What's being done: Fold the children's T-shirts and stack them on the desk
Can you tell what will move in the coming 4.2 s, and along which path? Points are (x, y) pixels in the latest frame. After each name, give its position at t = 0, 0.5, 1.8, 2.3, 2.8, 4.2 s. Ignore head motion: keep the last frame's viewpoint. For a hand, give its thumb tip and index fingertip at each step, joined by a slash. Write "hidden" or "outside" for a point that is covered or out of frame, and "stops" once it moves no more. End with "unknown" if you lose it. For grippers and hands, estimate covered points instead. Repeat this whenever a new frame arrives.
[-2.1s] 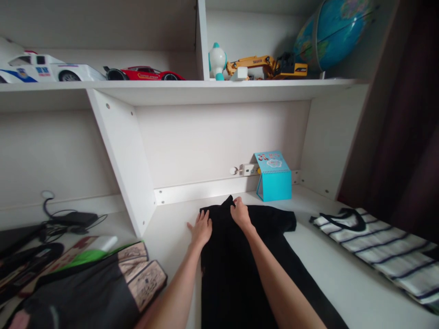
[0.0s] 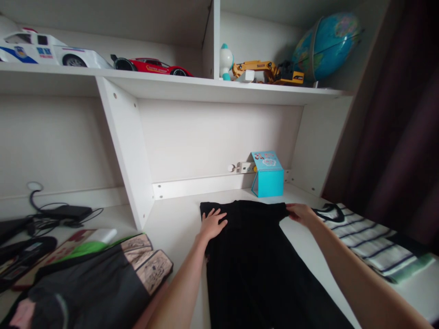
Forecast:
black T-shirt with colorful print: (254, 265) (254, 264) (244, 282) (242, 282) (238, 275) (237, 250)
left hand: (227, 221)/(227, 214) (226, 220)/(226, 213) (212, 213)/(217, 207) (219, 213)/(215, 203) (217, 209)/(215, 204) (224, 218)/(220, 210)
right hand: (283, 202)/(281, 204) (281, 215)/(284, 217) outside/(323, 319) unknown

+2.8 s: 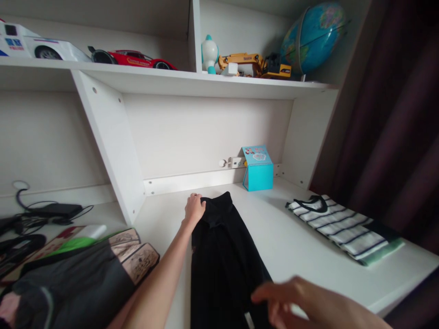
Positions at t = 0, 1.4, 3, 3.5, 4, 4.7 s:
black T-shirt with colorful print: (224, 265) (225, 242) (236, 298) (239, 311) (250, 312) (227, 262)
left hand: (206, 204)/(204, 199) (213, 212)/(210, 204) outside outside unknown

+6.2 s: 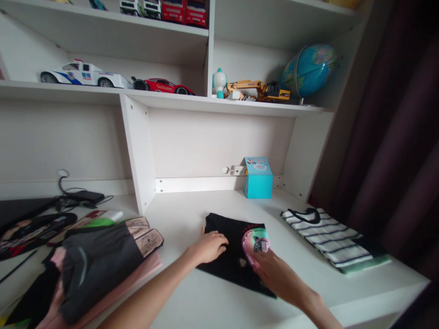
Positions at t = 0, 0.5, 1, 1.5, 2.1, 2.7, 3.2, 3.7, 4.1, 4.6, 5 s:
black T-shirt with colorful print: (235, 251) (222, 246) (223, 245) (242, 260) (337, 242) (329, 237) (330, 238) stops
dark gray T-shirt: (106, 259) (106, 259) (106, 259) (106, 259) (106, 259) (106, 259) (106, 259) (105, 254) (238, 255) (246, 250) (248, 238)
left hand: (226, 249)/(232, 248) (225, 235)/(227, 226) (199, 239)/(196, 233) (219, 252)/(218, 239) (309, 234)/(290, 206) (328, 260)/(306, 227) (183, 235)/(187, 226) (150, 219)/(152, 226) (230, 241)/(236, 227) (227, 243)/(236, 247) (214, 194)/(217, 199)
right hand: (259, 271)/(247, 263) (244, 291)/(238, 261) (255, 251)/(254, 249) (267, 256)/(268, 254) (360, 225)/(346, 214) (348, 221)/(342, 215) unknown

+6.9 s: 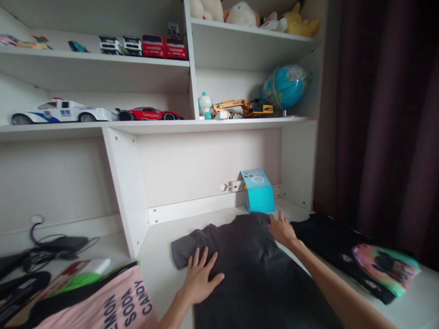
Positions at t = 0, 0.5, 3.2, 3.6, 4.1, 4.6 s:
dark gray T-shirt: (247, 274) (238, 280) (259, 285) (260, 286) (254, 284) (248, 295)
left hand: (223, 274)/(216, 253) (213, 260)/(207, 248) (224, 236)/(223, 230) (229, 246)/(226, 236) (215, 234)/(213, 225) (213, 235)/(210, 225)
right hand: (266, 225)/(266, 219) (251, 264)/(248, 249) (282, 320)/(272, 314) (271, 236)/(275, 235) (258, 215)/(260, 218) (243, 272)/(239, 250)

